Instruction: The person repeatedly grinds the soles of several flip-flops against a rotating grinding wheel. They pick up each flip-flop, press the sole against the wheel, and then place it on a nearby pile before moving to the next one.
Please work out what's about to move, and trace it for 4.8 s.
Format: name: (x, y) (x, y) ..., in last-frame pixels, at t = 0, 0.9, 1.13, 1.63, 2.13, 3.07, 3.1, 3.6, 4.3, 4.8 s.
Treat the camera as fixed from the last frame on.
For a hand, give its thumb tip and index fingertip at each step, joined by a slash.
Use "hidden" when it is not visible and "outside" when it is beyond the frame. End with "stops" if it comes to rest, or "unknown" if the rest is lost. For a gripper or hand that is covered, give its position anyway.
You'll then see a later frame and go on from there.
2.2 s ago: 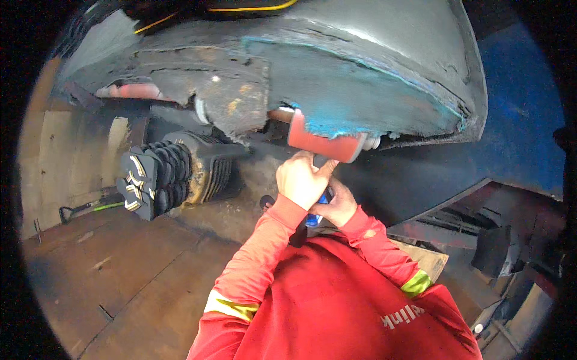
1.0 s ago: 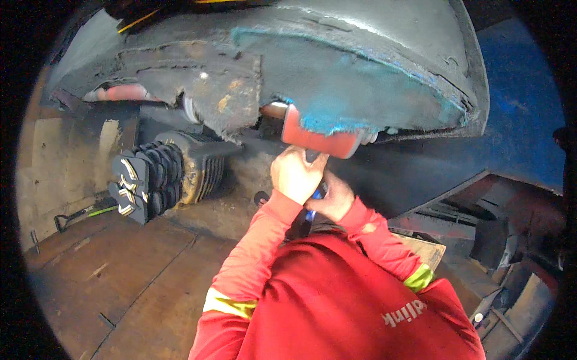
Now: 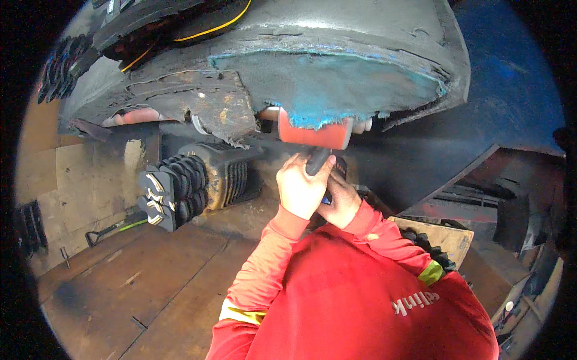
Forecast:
black flip-flop with blue straps: (320, 178) (319, 181) (325, 175) (311, 178) (317, 177) (306, 175) (299, 178) (232, 267) outside outside
left hand: (329, 157)/(317, 153) (331, 171)/(320, 164) (336, 157)/(327, 153) (326, 180)/(310, 164) (329, 165)/(319, 156) (305, 190)/(292, 172) (295, 195)/(281, 175) (219, 233)/(201, 205) (179, 231)/(188, 229) (170, 194)/(174, 190)
right hand: (312, 199)/(312, 167) (313, 208)/(316, 168) (316, 203)/(317, 162) (306, 200)/(307, 170) (310, 200)/(318, 161) (301, 211)/(300, 185) (296, 219)/(291, 194) (221, 259)/(185, 198) outside unknown

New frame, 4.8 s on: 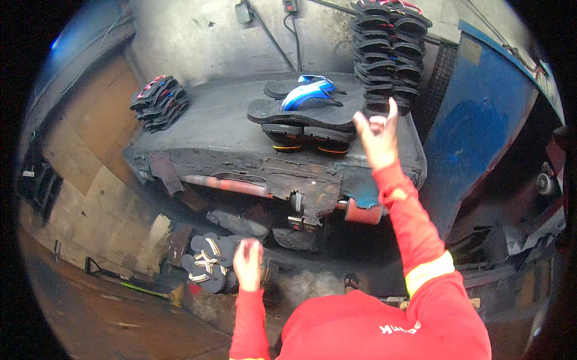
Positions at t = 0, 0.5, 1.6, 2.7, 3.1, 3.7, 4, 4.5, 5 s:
black flip-flop with blue straps: (305, 110) (305, 110) (315, 113) (330, 116) stops
black flip-flop with teal straps: hidden hidden hidden (448, 346) (448, 346) (444, 335) (375, 280) (363, 241) (364, 245)
left hand: (256, 243)/(257, 243) (304, 148)/(257, 133) (262, 107)/(251, 104) (263, 66)/(258, 69) (290, 82)/(294, 75) (406, 273)/(408, 272) (374, 274)/(375, 270) (366, 236)/(357, 235) (363, 239)/(357, 240)
right hand: (349, 121)/(391, 100) (325, 157)/(368, 122) (349, 111)/(364, 100) (397, 275)/(400, 263) (443, 302)/(457, 293) (448, 331)/(461, 311) (372, 298)/(384, 266) (344, 257)/(356, 235) (348, 262)/(361, 239)

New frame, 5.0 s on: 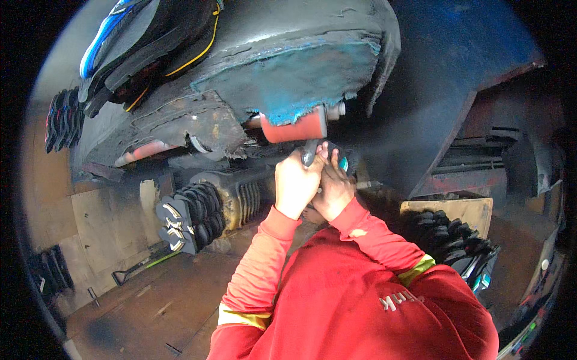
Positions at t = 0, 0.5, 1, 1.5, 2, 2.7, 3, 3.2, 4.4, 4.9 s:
black flip-flop with teal straps: (326, 157) (318, 156) (313, 154) (320, 153) (302, 170) (305, 164) (310, 161) (304, 166) (299, 183) (294, 209)
left hand: (319, 153)/(314, 153) (317, 158)/(306, 156) (308, 168)/(296, 163) (315, 160)/(306, 156) (301, 187)/(281, 174) (307, 181)/(288, 160) (309, 180)/(289, 157) (303, 187)/(285, 164) (293, 234)/(272, 196) (292, 262)/(274, 246)
right hand: (309, 185)/(320, 150) (305, 189)/(310, 152) (301, 189)/(303, 157) (310, 186)/(314, 151) (330, 162)/(326, 141) (323, 149)/(310, 144) (325, 149)/(313, 146) (323, 150)/(310, 147) (313, 161)/(319, 139) (295, 194)/(323, 144)

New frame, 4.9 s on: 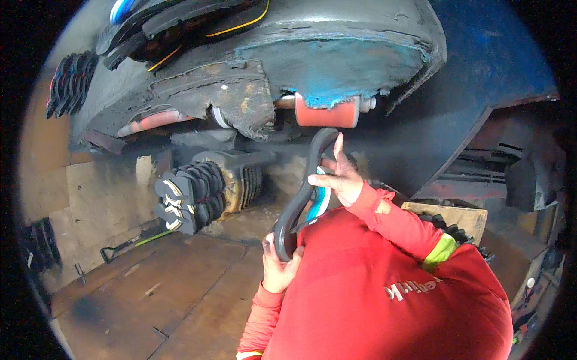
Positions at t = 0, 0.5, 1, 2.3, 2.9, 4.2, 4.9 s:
black flip-flop with teal straps: (306, 195) (317, 195) (329, 196) (341, 182) (341, 160) (333, 154) (339, 154)
left hand: (299, 249)/(281, 231) (335, 160)/(333, 134) (338, 162)/(337, 138) (345, 134)/(332, 142) (347, 154)/(340, 144) (342, 149)/(330, 143) (346, 150)/(338, 147)
right hand: (311, 180)/(341, 135) (318, 190)/(321, 139) (333, 184)/(325, 140) (340, 176)/(330, 145) (343, 176)/(338, 148) (327, 176)/(331, 155) (344, 177)/(344, 154)

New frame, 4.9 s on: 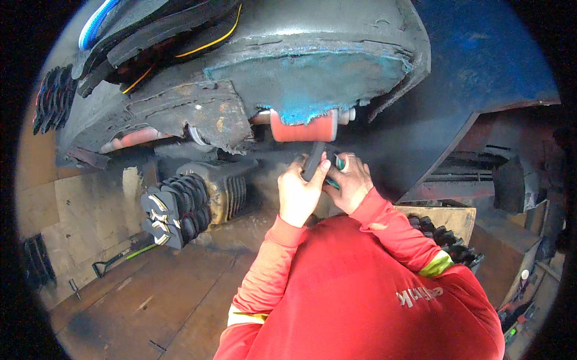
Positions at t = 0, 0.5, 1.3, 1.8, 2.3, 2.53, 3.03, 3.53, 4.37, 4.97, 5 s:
black flip-flop with teal straps: (320, 166) (319, 163) (320, 165) (318, 162) (307, 174) (293, 172) (298, 167) (301, 169) (293, 204) (296, 199) (294, 196)
left hand: (327, 162)/(319, 159) (327, 154)/(312, 157) (328, 163)/(314, 161) (325, 158)/(310, 163) (303, 189)/(287, 175) (290, 187)/(283, 170) (300, 174)/(291, 168) (298, 182)/(290, 173) (285, 240)/(274, 220) (290, 234)/(280, 208) (291, 231)/(280, 205)
right hand: (327, 188)/(326, 164) (323, 189)/(317, 164) (326, 186)/(323, 166) (319, 183)/(311, 160) (351, 157)/(344, 173) (315, 150)/(301, 151) (319, 149)/(306, 156) (322, 150)/(307, 156) (314, 171)/(310, 152) (321, 157)/(312, 149) (321, 155)/(312, 146)

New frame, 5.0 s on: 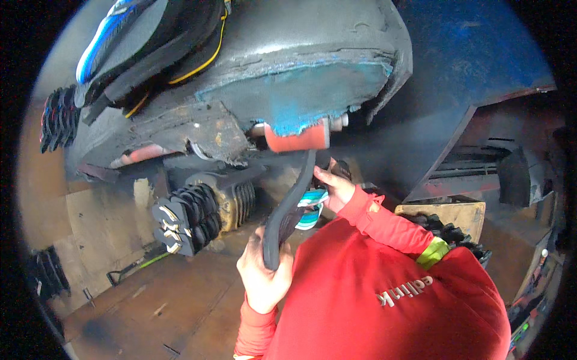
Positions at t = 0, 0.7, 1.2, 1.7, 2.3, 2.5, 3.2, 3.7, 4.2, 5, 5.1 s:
black flip-flop with teal straps: (294, 203) (289, 219) (290, 214) (297, 209) (312, 200) (312, 195) (308, 204) (326, 193) (319, 196) (317, 191) (317, 192)
left hand: (289, 238)/(278, 213) (281, 269)/(267, 248) (285, 266)/(272, 247) (295, 265)/(280, 245) (321, 183)/(315, 155) (324, 170)/(322, 151) (311, 189)/(300, 162) (325, 179)/(312, 153) (322, 200)/(308, 172) (315, 165)/(301, 178) (314, 170)/(301, 182)
right hand: (319, 161)/(312, 153) (301, 177)/(298, 156) (302, 174)/(294, 158) (307, 176)/(313, 146) (320, 150)/(304, 156) (321, 141)/(308, 143) (313, 159)/(300, 157) (326, 150)/(313, 150) (318, 183)/(320, 150) (313, 207)/(303, 174) (313, 211)/(304, 177)

